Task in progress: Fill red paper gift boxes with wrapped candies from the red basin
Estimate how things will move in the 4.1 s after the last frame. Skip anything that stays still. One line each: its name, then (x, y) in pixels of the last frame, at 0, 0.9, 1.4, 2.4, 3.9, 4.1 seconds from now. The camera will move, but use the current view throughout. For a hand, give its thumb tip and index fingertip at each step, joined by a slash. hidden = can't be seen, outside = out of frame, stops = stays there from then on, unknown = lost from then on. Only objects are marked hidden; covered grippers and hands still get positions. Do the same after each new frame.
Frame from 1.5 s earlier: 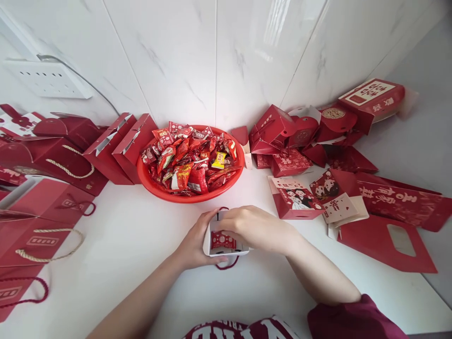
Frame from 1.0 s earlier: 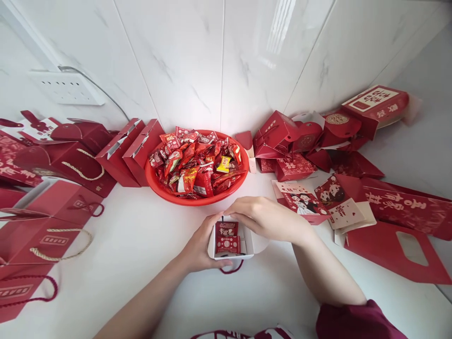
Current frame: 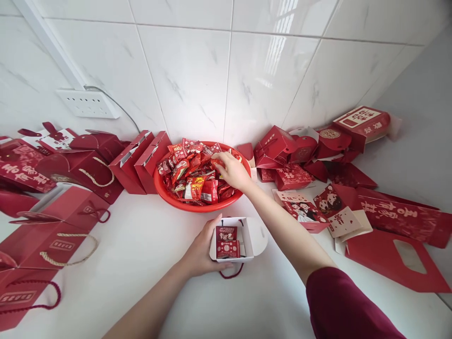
small red gift box with slotted flaps: (233, 241) (241, 248) (250, 253) (254, 254) (248, 250) (246, 250)
small red patterned candy: (215, 162) (246, 244) (246, 244) (246, 244) hidden hidden
left hand: (231, 268)/(219, 215) (224, 276)/(221, 220) (227, 283)/(224, 237) (244, 275)/(246, 244) (229, 250)/(239, 236) (225, 246)/(238, 236)
right hand: (218, 164)/(212, 159) (259, 253)/(270, 214) (273, 240)/(261, 221) (272, 227)/(267, 224) (259, 257)/(252, 244) (257, 258)/(250, 244)

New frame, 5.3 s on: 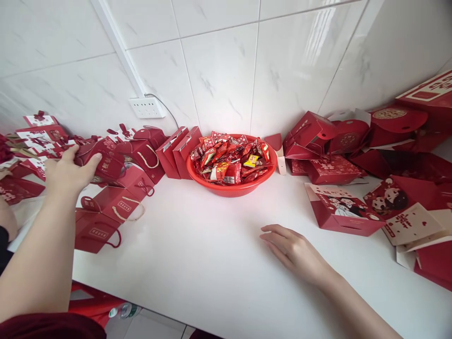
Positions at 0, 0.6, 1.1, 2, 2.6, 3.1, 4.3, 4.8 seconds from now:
small red gift box with slotted flaps: (102, 160) (112, 161) (108, 159) (115, 163) hidden hidden (128, 168) (128, 168)
red gift box with gold emblem and cord handle: (309, 135) (309, 135) (309, 135) (309, 135) (309, 135) (309, 135) (312, 128) (319, 128)
left hand: (105, 154)/(79, 144) (121, 156)/(92, 147) (121, 152)/(89, 144) (118, 161)/(90, 154) unknown
right hand: (272, 242)/(262, 241) (272, 242)/(262, 241) (272, 243)/(262, 242) (268, 247)/(259, 247) (268, 247)/(260, 248) (267, 248)/(259, 251) (299, 140)/(303, 132) (367, 136)/(346, 153)

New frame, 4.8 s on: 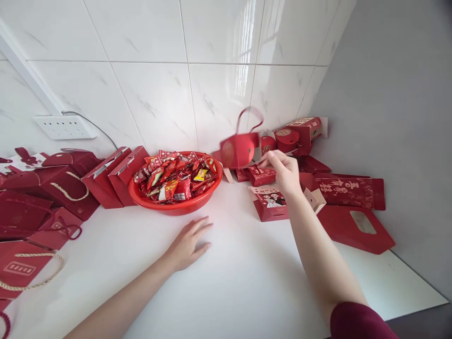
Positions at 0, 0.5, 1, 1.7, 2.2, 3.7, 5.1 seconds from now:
red gift box with gold emblem and cord handle: (239, 151) (242, 253) (228, 237) (224, 226) (230, 233) (231, 244) (218, 244)
left hand: (207, 242)/(213, 224) (217, 235)/(224, 221) (220, 253)/(220, 248) (225, 245)/(227, 245) (225, 251)/(227, 242) (231, 270)/(218, 213) (218, 281)/(217, 220)
right hand: (266, 154)/(260, 166) (258, 218)/(262, 241) (247, 235)/(250, 242) (238, 241)/(234, 241) (245, 229)/(262, 242) (244, 216)/(238, 232) (190, 172)/(187, 173)

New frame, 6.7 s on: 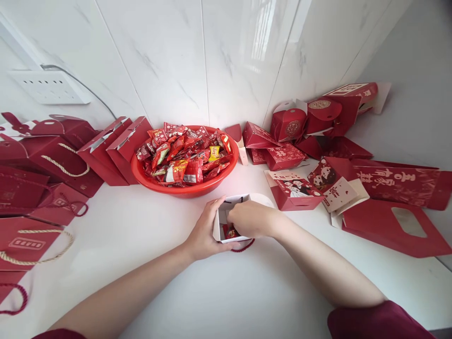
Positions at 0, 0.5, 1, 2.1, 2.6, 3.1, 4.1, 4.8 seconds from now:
dark red candy with white picture: hidden hidden (181, 148) (219, 165) (235, 208) (228, 220) (231, 223) (231, 223)

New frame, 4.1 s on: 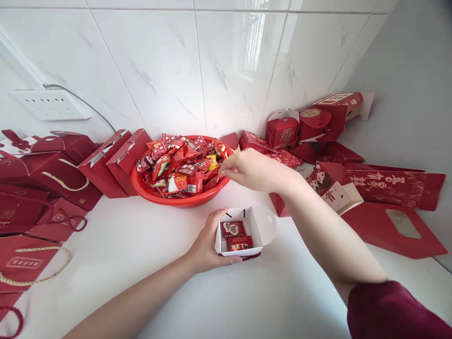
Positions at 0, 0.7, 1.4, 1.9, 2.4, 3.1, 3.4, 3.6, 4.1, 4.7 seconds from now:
orange-red wrapped candy: hidden hidden hidden hidden hidden (160, 180) (174, 184) (219, 215) (246, 229) (242, 235)
right hand: (226, 171)/(221, 180) (202, 175)/(191, 184) (171, 170)/(166, 177) (165, 169)/(176, 177) (186, 153)/(191, 163) (166, 187)/(165, 187) (178, 188)/(181, 188) (221, 218)/(225, 222) (250, 223)/(252, 239) (257, 208)/(248, 202)

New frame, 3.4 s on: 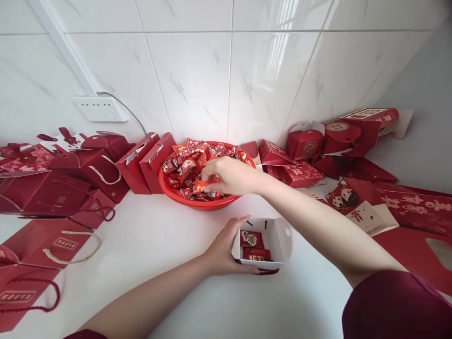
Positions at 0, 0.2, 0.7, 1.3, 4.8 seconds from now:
red gift box with gold emblem and cord handle: (258, 243) (258, 242) (261, 239) (258, 236) (262, 230)
orange-red wrapped candy: (202, 186) (244, 219) (267, 237) (263, 243) hidden
left hand: (259, 278)/(250, 217) (260, 271)/(251, 217) (259, 268)/(249, 214) (255, 269)/(244, 211) (235, 293)/(237, 294)
right hand: (207, 189)/(209, 190) (247, 223)/(250, 227) (273, 231)/(273, 248) (279, 218)/(268, 210) outside

